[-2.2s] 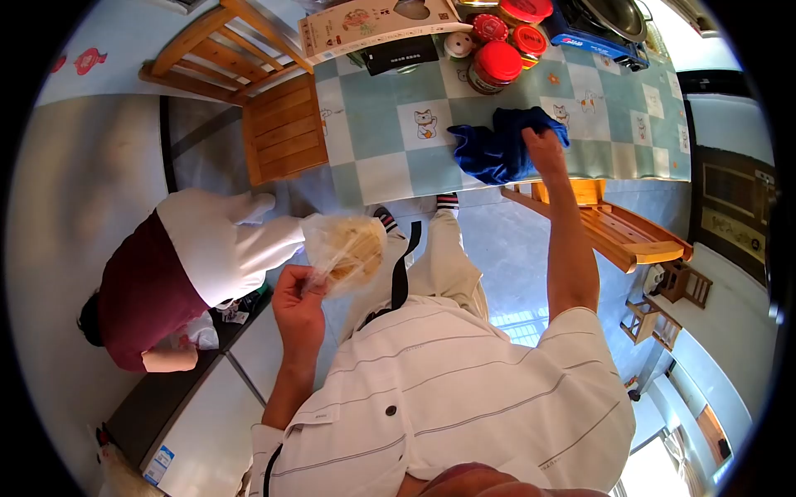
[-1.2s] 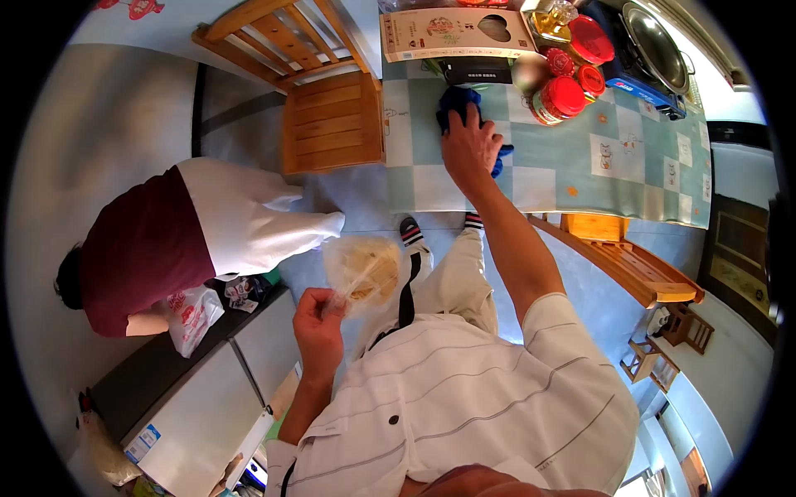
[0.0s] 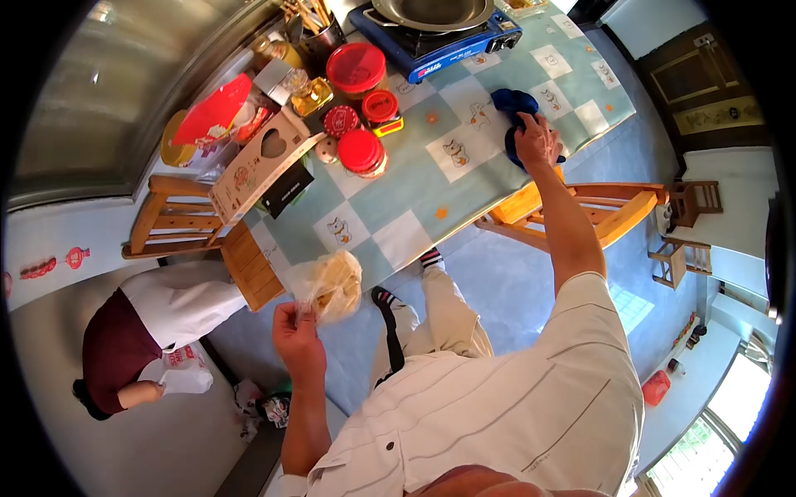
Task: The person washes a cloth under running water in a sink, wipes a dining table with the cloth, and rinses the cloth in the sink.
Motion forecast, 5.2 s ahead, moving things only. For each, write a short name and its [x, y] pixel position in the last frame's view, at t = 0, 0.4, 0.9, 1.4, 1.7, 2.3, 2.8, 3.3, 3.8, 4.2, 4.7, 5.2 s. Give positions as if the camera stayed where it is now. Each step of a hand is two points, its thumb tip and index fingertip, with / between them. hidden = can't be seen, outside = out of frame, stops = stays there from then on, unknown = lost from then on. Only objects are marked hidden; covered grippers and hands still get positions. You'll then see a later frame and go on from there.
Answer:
blue cleaning cloth: [520, 122] [471, 101] [457, 160] [472, 154] [553, 91] [590, 67] [561, 58] [555, 26] [534, 53] [485, 83] [468, 165] [495, 293]
clear plastic bag of food: [331, 286] [343, 222] [344, 232] [374, 250] [381, 239] [349, 209] [377, 207] stops
left hand: [304, 305]/[304, 309] [315, 238]/[314, 241] [333, 246]/[330, 244] [374, 284]/[371, 276] [373, 260]/[365, 255] [347, 228]/[336, 225] [406, 238]/[393, 234] [428, 252]/[403, 244] [460, 276]/[439, 265] [478, 303]/[462, 295] [487, 366]/[477, 361] [518, 451]/[512, 449]
right hand: [521, 130]/[521, 114] [471, 116]/[463, 104] [473, 180]/[461, 170] [490, 167]/[475, 159] [566, 106]/[555, 95] [588, 78]/[586, 67] [570, 66]/[562, 55] [558, 32]/[547, 21] [540, 66]/[526, 55] [492, 101]/[477, 91] [488, 178]/[469, 170] [472, 295]/[465, 297]

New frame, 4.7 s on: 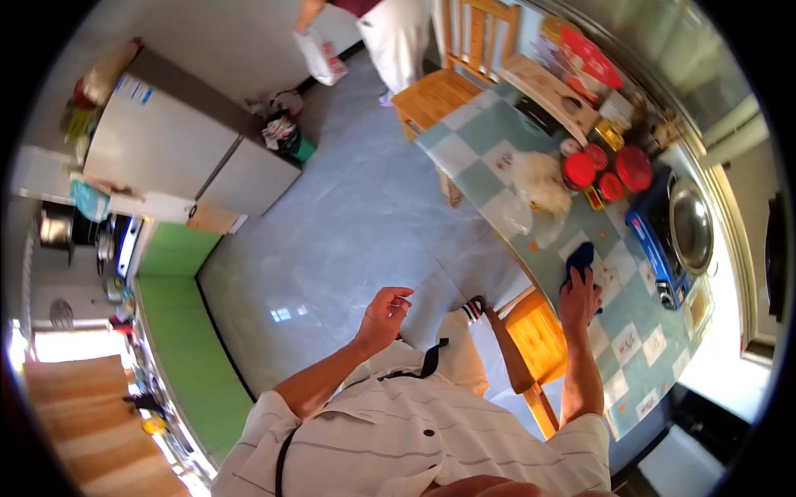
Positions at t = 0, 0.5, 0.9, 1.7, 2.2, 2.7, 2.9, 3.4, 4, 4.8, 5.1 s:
blue cleaning cloth: [580, 267] [474, 305] [325, 280] [180, 380] [162, 407] [156, 427] [156, 433] [162, 443] [162, 441] [166, 436] [163, 435]
left hand: [404, 306]/[407, 295] [281, 365]/[282, 358] [249, 384]/[248, 377] [205, 430]/[207, 426] [167, 417]/[174, 409] [160, 430]/[162, 427] [157, 437]/[160, 435] [160, 447]/[161, 446] [162, 449]/[163, 444] [165, 442]/[165, 437] [161, 437]/[161, 435]
right hand: [571, 286]/[575, 269] [475, 280]/[471, 275] [312, 259]/[313, 259] [169, 372]/[172, 372] [154, 403]/[158, 404] [150, 425]/[151, 426] [151, 428]/[151, 428] [159, 433]/[160, 433] [159, 418]/[159, 416] stops

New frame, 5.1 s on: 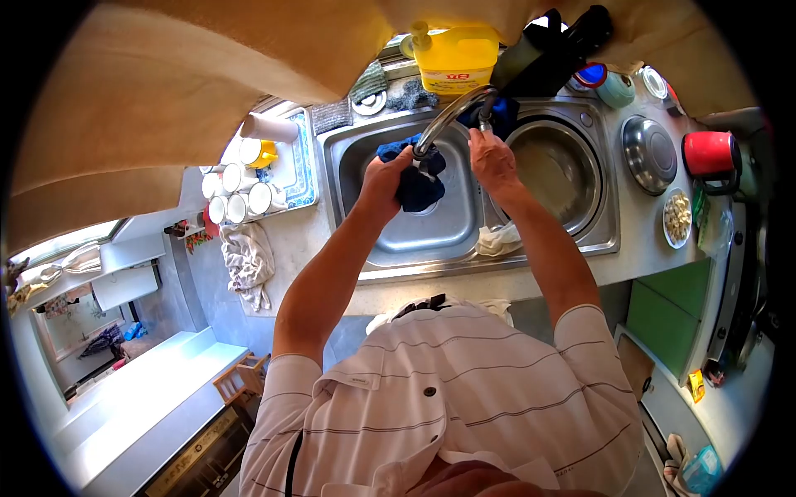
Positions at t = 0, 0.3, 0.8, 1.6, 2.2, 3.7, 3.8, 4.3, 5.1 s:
left hand: [408, 146]/[415, 149] [422, 164]/[423, 154] [416, 174]/[416, 178] [416, 162]/[424, 164] [414, 168]/[423, 178] [409, 148]/[416, 142] [403, 146]/[413, 140] [382, 155]/[395, 146] [405, 166]/[425, 165]
right hand: [470, 141]/[473, 138] [451, 163]/[452, 138] [445, 145]/[439, 134] [449, 145]/[443, 138] [438, 148]/[436, 133] [459, 164]/[438, 142] [456, 166]/[436, 148] [427, 164]/[415, 157] [394, 162]/[400, 160]

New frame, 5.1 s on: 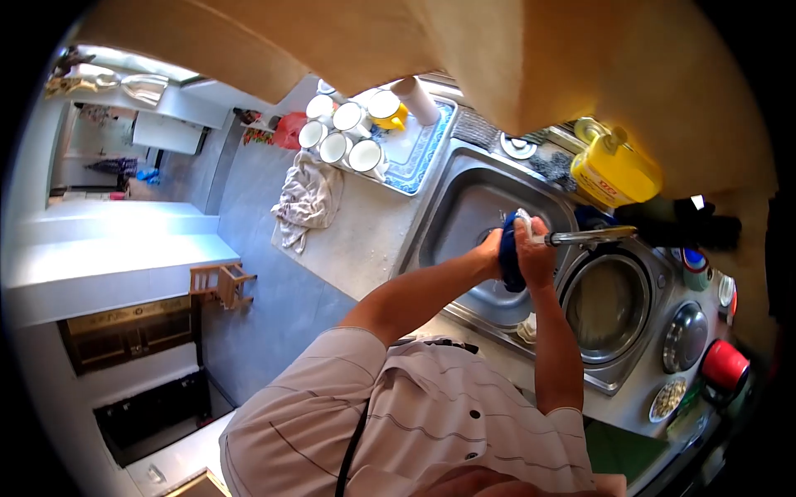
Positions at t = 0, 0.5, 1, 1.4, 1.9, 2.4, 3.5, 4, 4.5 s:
blue cleaning cloth: [512, 252] [508, 239] [515, 244] [525, 242] [531, 243] [524, 244] [512, 254] [519, 255] [508, 257]
left hand: [516, 225]/[531, 236] [515, 216]/[526, 220] [513, 242]/[520, 244] [533, 227]/[540, 224] [540, 244]/[545, 232] [537, 231]/[547, 232] [521, 222]/[530, 226] [528, 230]/[534, 236] [523, 227]/[534, 237]
right hand: [518, 223]/[522, 223] [521, 230]/[518, 228] [528, 215]/[529, 212] [540, 224]/[534, 218] [534, 241]/[524, 238] [529, 240]/[523, 230] [518, 226]/[512, 225] [534, 218]/[537, 219] [509, 232]/[515, 226]

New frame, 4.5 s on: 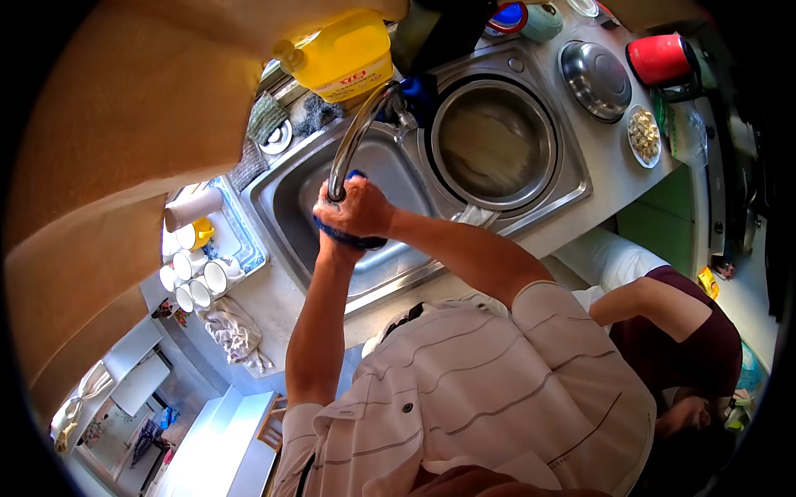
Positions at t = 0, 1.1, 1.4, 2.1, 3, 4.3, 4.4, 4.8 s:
blue cleaning cloth: [351, 227] [358, 204] [347, 203] [350, 231] [351, 220] [363, 192] [362, 194] [336, 214]
left hand: [336, 192]/[354, 186] [331, 200]/[348, 181] [312, 199]/[327, 182] [332, 182]/[348, 179] [339, 181]/[360, 180] [329, 175]/[354, 164] [322, 180]/[349, 167] [297, 198]/[321, 184]
right hand: [322, 217]/[325, 204] [362, 178]/[346, 181] [351, 172]/[342, 164] [317, 225]/[319, 201] [328, 194]/[335, 181] [371, 179]/[367, 161] [374, 181]/[366, 164] [379, 211]/[349, 181]

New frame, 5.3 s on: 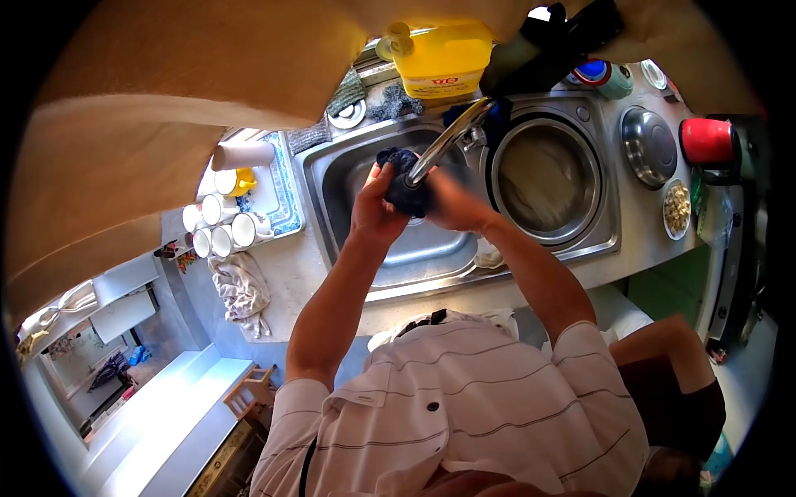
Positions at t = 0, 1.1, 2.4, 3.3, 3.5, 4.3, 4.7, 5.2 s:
blue cleaning cloth: [407, 184] [388, 200] [414, 214] [410, 209] [413, 197] [418, 222] [418, 212] [426, 189]
left hand: [387, 166]/[397, 154] [358, 183]/[375, 175] [396, 216]/[423, 216] [382, 201]/[429, 201] [386, 187]/[429, 184] [427, 220]/[436, 223] [423, 199]/[432, 201] [418, 169]/[431, 180]
right hand: [420, 215]/[417, 159] [416, 189]/[406, 160] [414, 171]/[414, 166] [417, 159]/[391, 160] [415, 148]/[397, 152] [394, 173]/[389, 181] [398, 158]/[394, 165] [427, 142]/[418, 143]

